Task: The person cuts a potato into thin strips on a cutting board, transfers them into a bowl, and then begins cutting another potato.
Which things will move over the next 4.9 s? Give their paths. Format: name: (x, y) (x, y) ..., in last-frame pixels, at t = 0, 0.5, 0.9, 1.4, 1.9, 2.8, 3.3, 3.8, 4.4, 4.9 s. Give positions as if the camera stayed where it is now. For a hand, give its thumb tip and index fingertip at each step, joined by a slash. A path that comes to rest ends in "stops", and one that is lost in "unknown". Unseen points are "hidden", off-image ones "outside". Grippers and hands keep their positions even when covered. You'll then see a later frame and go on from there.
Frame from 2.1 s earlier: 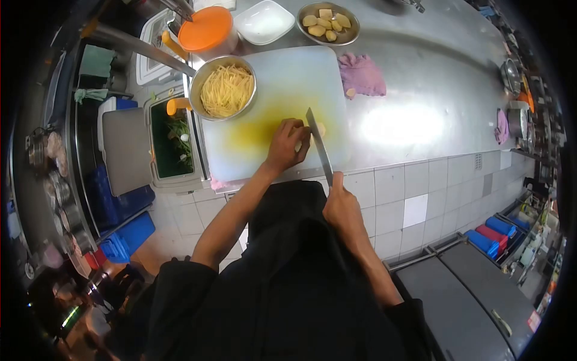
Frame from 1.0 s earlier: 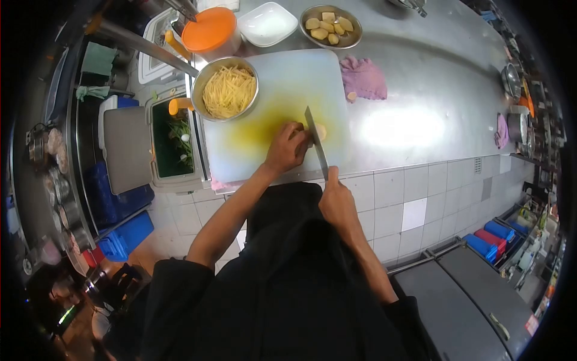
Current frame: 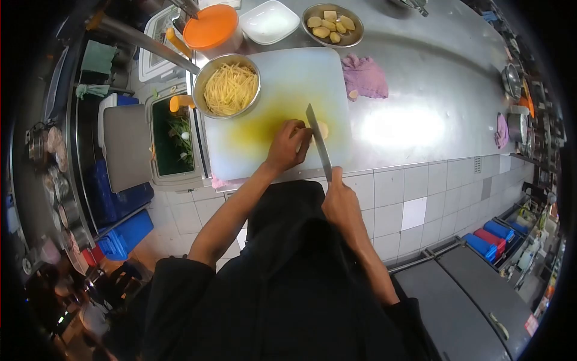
steel cleaver: (320, 143) (322, 146) (315, 141) (319, 148) (318, 143) (320, 157) stops
right hand: (333, 189)/(334, 175) (334, 192)/(335, 177) (326, 180)/(327, 166) (334, 196)/(335, 182) (331, 189)/(332, 175) (323, 155)/(331, 155) (324, 132)/(336, 125) (313, 128)/(323, 123) (315, 129)/(313, 126) (315, 143)/(320, 138)

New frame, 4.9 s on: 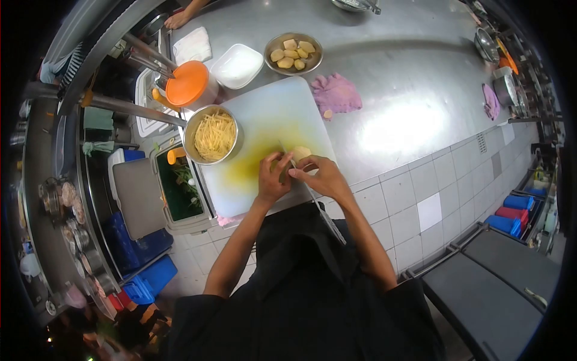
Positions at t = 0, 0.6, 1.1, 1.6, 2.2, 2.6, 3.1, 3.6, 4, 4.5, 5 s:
steel cleaver: (304, 182) (302, 179) (302, 179) (302, 178) (302, 178) (302, 178) (298, 172) stops
small potato slice: (327, 114) (327, 114) (327, 114) (331, 116) (314, 146) stops
right hand: (295, 170)/(300, 164) (308, 156)/(310, 154) (319, 143)/(320, 141) (326, 114)/(328, 109) (312, 144)/(317, 140) (314, 143)/(316, 142) (308, 201)/(312, 184) (318, 206)/(317, 190) (322, 214)/(317, 195) (315, 199)/(313, 186) (319, 207)/(317, 194)

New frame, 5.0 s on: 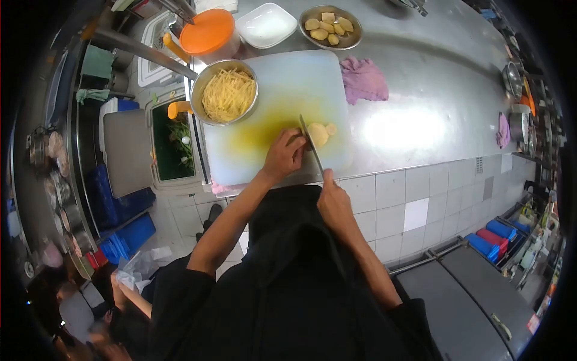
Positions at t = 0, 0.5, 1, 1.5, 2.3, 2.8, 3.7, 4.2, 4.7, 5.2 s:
right hand: (329, 192)/(329, 179) (331, 196)/(331, 182) (333, 198)/(332, 187) (331, 194)/(333, 186) (326, 186)/(326, 174) (334, 199)/(333, 184) (330, 194)/(329, 180) (320, 176)/(322, 162) (317, 171)/(320, 148) (331, 199)/(330, 177)

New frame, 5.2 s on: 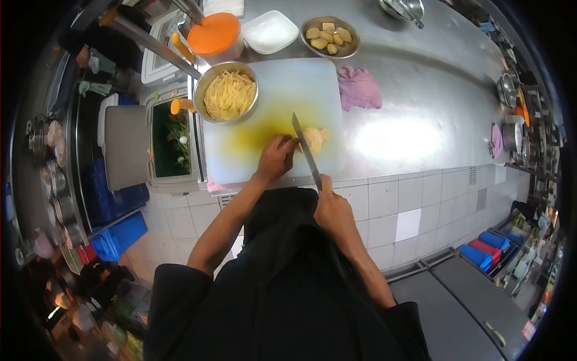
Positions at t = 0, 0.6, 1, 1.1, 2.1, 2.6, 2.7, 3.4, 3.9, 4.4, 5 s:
steel cleaver: (307, 152) (306, 151) (306, 149) (308, 153) (304, 149) (305, 150) (305, 153) (305, 153) (307, 152) (304, 149) (297, 145)
right hand: (323, 199)/(323, 177) (322, 197)/(322, 183) (317, 183)/(321, 176) (320, 194)/(323, 184) (320, 187)/(319, 177) (322, 191)/(322, 179) (325, 198)/(324, 183) (322, 191)/(324, 182) (325, 186)/(328, 175) (324, 183)/(326, 173) (313, 184)/(314, 172)

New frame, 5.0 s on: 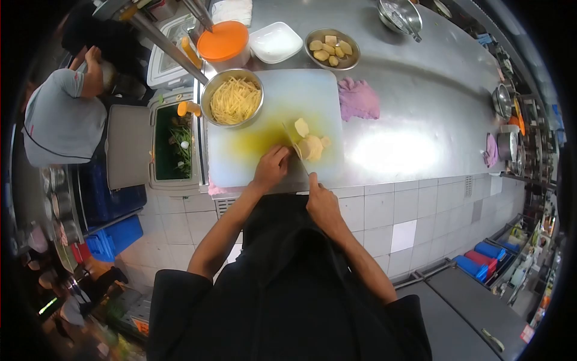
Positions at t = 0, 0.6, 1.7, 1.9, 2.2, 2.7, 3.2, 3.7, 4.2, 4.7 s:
steel cleaver: (298, 152) (296, 151) (302, 161) (301, 161) (301, 158) (301, 155) (308, 163) (306, 160) (304, 158) (296, 160)
left hand: (287, 152)/(288, 150) (288, 153)/(288, 150) (290, 151)/(298, 138) (290, 151)/(298, 138) (291, 149)/(294, 138) (290, 153)/(292, 150) (290, 153)/(296, 146) (289, 151)/(295, 146) (289, 152)/(294, 147) (285, 153)/(286, 150)
right hand: (312, 190)/(313, 178) (306, 157)/(305, 151) (305, 138)/(310, 135) (307, 139)/(315, 138) (310, 186)/(315, 171) (314, 183)/(316, 172) (324, 196)/(326, 186) (322, 192)/(325, 187) (321, 186)/(324, 179) (313, 187)/(310, 172)

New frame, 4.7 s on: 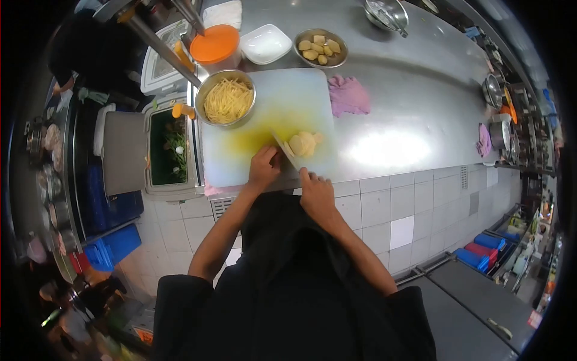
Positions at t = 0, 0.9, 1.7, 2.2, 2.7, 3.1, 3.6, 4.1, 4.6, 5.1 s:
steel cleaver: (290, 156) (293, 151) (332, 140) (322, 101) (314, 100) stops
peeled potato piece: (294, 147) (296, 147) (297, 146) (309, 144) (308, 144) (306, 144) (308, 144) (303, 149) (287, 150) (292, 145)
left hand: (279, 150)/(280, 147) (282, 150)/(284, 147) (288, 150)/(289, 145) (317, 150)/(314, 125) (315, 149)/(311, 127) (313, 147)/(309, 131) (313, 149)/(312, 126) (306, 151)/(302, 123) (281, 160)/(273, 140) (279, 152)/(272, 145)
right hand: (308, 182)/(304, 168) (307, 178)/(308, 159) (336, 169)/(341, 165) (342, 132)/(337, 115) (332, 131)/(325, 115) (322, 135)/(324, 130) (323, 138)/(322, 134) (316, 145)/(315, 139) (299, 150)/(300, 145) (287, 151)/(291, 146)

